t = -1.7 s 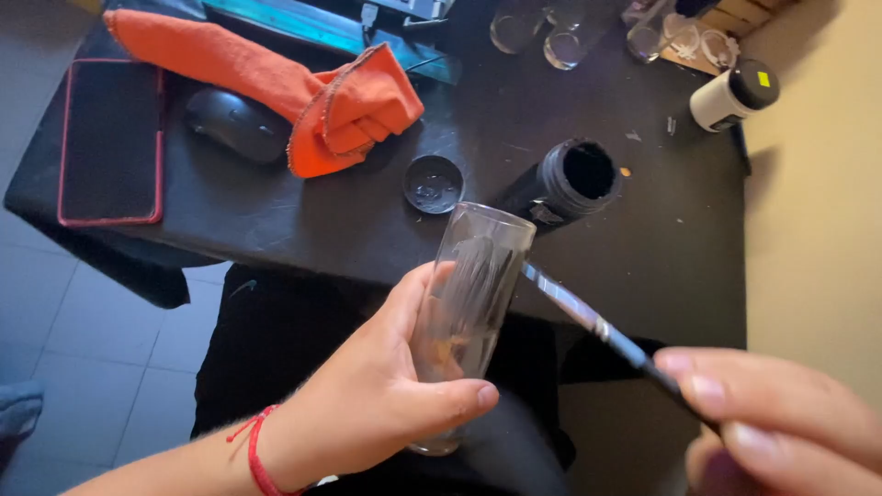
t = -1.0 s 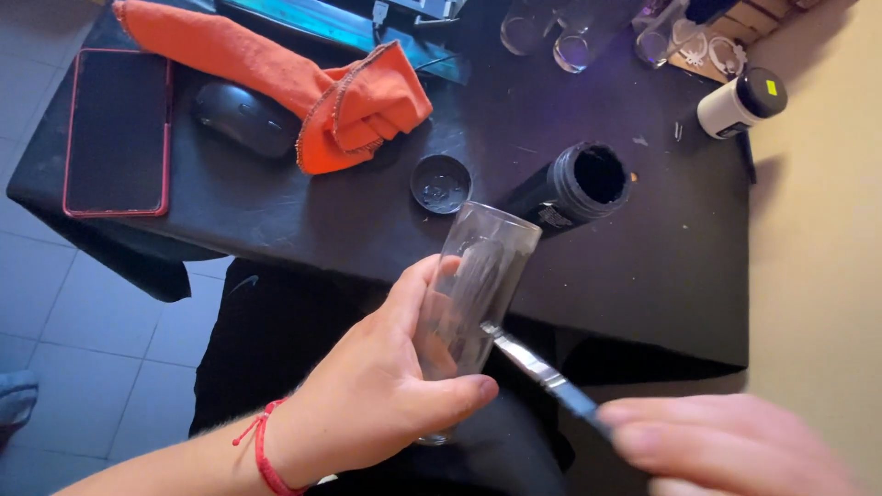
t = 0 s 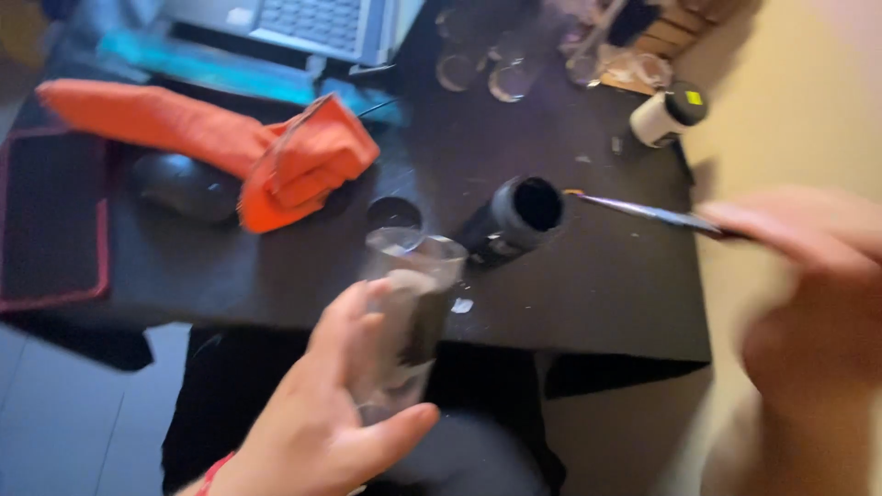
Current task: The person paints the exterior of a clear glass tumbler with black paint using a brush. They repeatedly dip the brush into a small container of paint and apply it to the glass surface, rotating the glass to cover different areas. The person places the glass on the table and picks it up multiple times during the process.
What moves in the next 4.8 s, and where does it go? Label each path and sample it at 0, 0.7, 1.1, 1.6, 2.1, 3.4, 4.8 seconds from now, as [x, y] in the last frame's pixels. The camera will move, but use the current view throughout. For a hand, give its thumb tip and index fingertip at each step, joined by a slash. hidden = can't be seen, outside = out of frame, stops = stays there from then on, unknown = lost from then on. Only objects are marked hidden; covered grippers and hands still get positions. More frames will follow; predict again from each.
tall clear glass tumbler with black paint: [405, 328] [354, 314] [377, 321] [433, 351] [395, 341] [417, 346] [395, 333]
black-handled paintbrush: [696, 225] [600, 179] [738, 176] [686, 279] [684, 195] [624, 352] [505, 428]
left hand: [426, 415]/[380, 288] [392, 394]/[346, 290] [412, 399]/[388, 291] [460, 411]/[459, 322] [429, 406]/[411, 301] [437, 408]/[428, 298] [417, 405]/[402, 295]
right hand: [749, 287]/[734, 234] [577, 172]/[559, 198] [808, 149]/[730, 181] [806, 291]/[774, 290] [651, 182]/[618, 195] [658, 447]/[661, 348] [552, 486]/[534, 461]

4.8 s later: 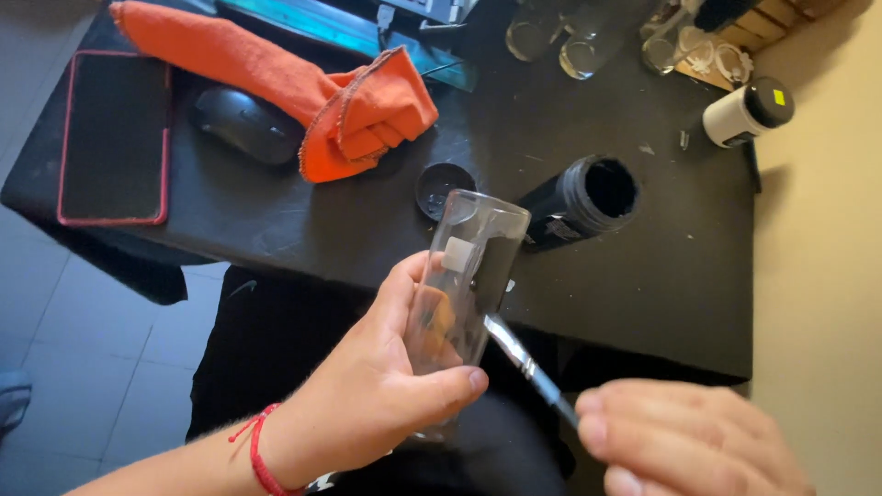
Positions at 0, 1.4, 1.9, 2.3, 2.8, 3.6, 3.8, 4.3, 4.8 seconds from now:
tall clear glass tumbler with black paint: [460, 303] [457, 296] [462, 297] [463, 328] [471, 337] [470, 348] [465, 354] [469, 365] [470, 374]
black-handled paintbrush: [572, 415] [593, 437] [622, 401] [662, 444] [635, 404] [658, 432] [668, 436] [716, 452] [732, 354]
left hand: [480, 378]/[467, 265] [469, 378]/[444, 261] [470, 380]/[452, 267] [473, 396]/[480, 280] [478, 408]/[494, 282] [464, 423]/[494, 296] [448, 421]/[497, 320] [437, 429]/[502, 349] [438, 450]/[503, 342]
right hand: [619, 479]/[603, 451] [642, 494]/[608, 438] outside/[655, 459] outside/[724, 479] [786, 471]/[723, 451] outside/[752, 479] outside/[760, 481] outside/[838, 464] [842, 336]/[773, 340]

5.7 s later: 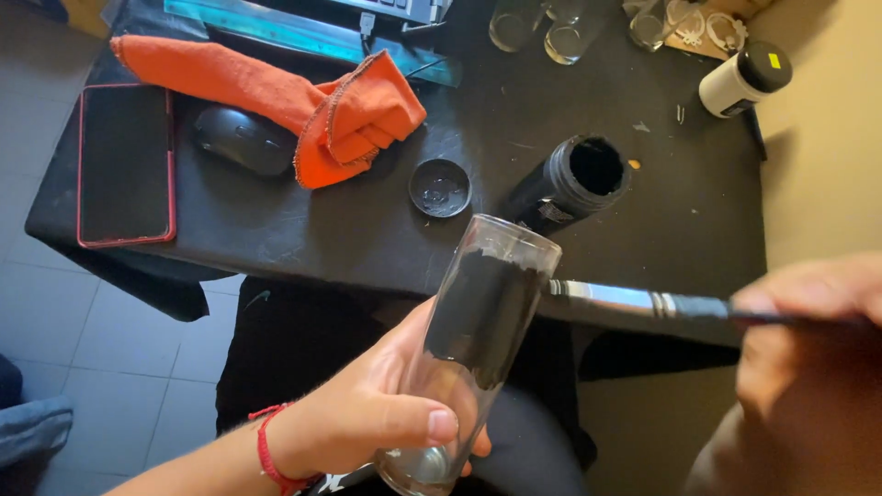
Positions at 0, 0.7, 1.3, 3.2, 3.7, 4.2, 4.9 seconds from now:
tall clear glass tumbler with black paint: [471, 351] [470, 355] [468, 356] [461, 303] [452, 303] outside [737, 34]
black-handled paintbrush: [744, 314] [732, 378] [755, 322] hidden [875, 401] [794, 245] [794, 235]
left hand: [455, 427]/[499, 298] [426, 415]/[495, 359] [430, 416]/[506, 336] [470, 369]/[478, 266] [434, 412]/[456, 301] [633, 94]/outside [708, 88]/[737, 30]
right hand: [772, 336]/[831, 311] [827, 378]/[810, 364] [865, 328]/[826, 320] unknown

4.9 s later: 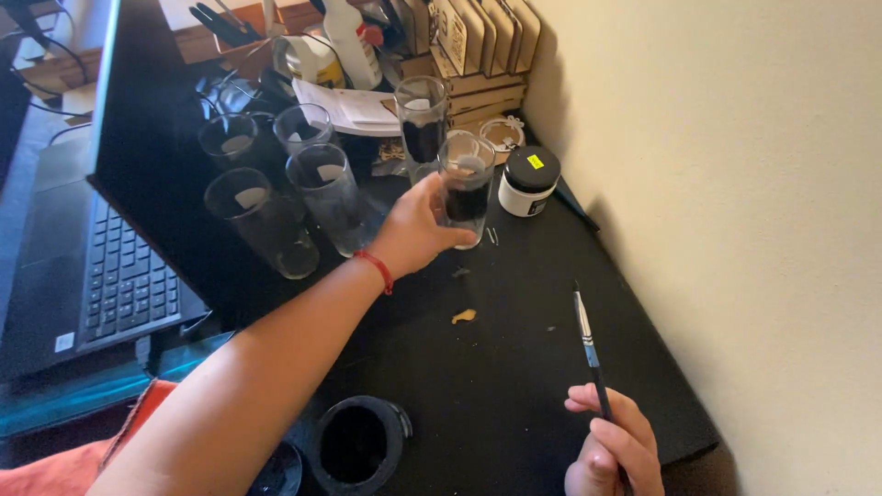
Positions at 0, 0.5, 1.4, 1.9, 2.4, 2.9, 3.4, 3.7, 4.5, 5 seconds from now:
tall clear glass tumbler with black paint: [331, 200] [331, 200] [355, 199] [376, 199] outside outside outside outside outside outside
black-handled paintbrush: [601, 390] [604, 395] [586, 412] [587, 386] [671, 407] [785, 434] outside outside [390, 449] outside
left hand: [474, 240]/[470, 178] [423, 257]/[418, 217] [385, 245]/[326, 218] [373, 295]/[327, 212] outside outside outside outside outside outside
right hand: [607, 452]/[598, 427] [608, 459]/[601, 433] [580, 473]/[576, 438] [589, 427]/[563, 405] unknown

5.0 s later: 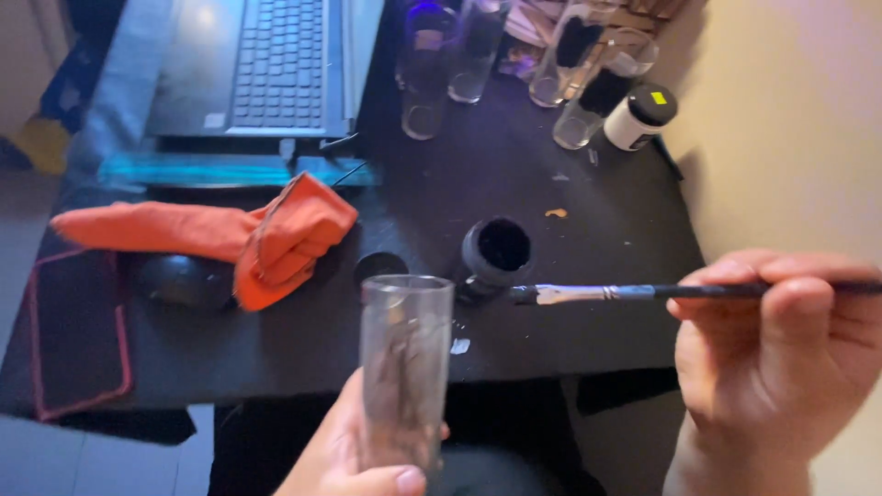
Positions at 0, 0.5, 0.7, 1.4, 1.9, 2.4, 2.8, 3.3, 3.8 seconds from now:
tall clear glass tumbler with black paint: [404, 386] [406, 452] [403, 453] [383, 461] [383, 468] [387, 464] [371, 466] [390, 467] [393, 430]
black-handled paintbrush: [703, 291] [633, 431] [639, 455] outside outside outside outside outside outside
left hand: [418, 479]/[417, 361] outside/[439, 414] outside/[435, 403] outside outside/[422, 452] outside/[414, 423] outside/[402, 403] outside/[408, 390] outside/[394, 379]
right hand: [807, 289]/[774, 277] [724, 494]/[732, 453] outside outside outside outside outside outside outside

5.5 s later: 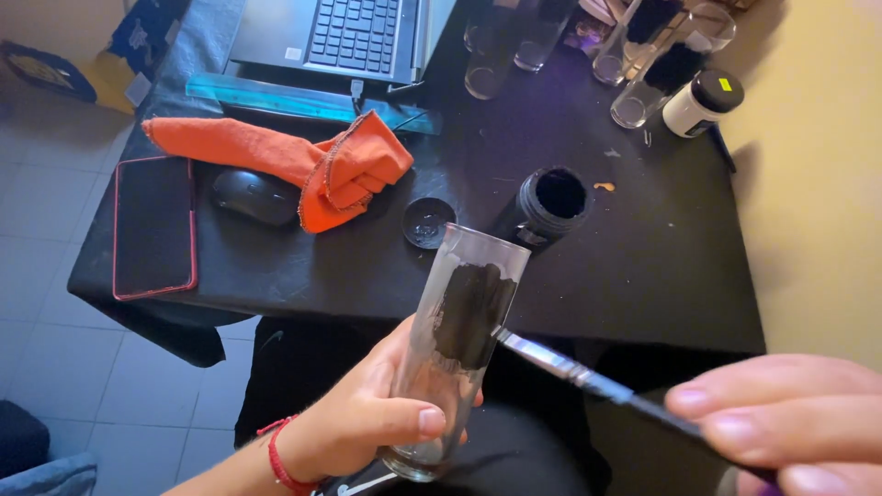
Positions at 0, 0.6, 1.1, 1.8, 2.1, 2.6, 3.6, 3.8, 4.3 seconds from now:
black-handled paintbrush: hidden [694, 303] [703, 367] [627, 311] [674, 293] [632, 294] [752, 300] [694, 385] [719, 299]
left hand: [442, 419]/[475, 335] [408, 415]/[477, 365] [402, 420]/[479, 362] [395, 427]/[478, 401] [395, 423]/[471, 399] [400, 433]/[483, 397] [411, 444]/[480, 365] [435, 442]/[484, 354] [457, 417]/[485, 312]

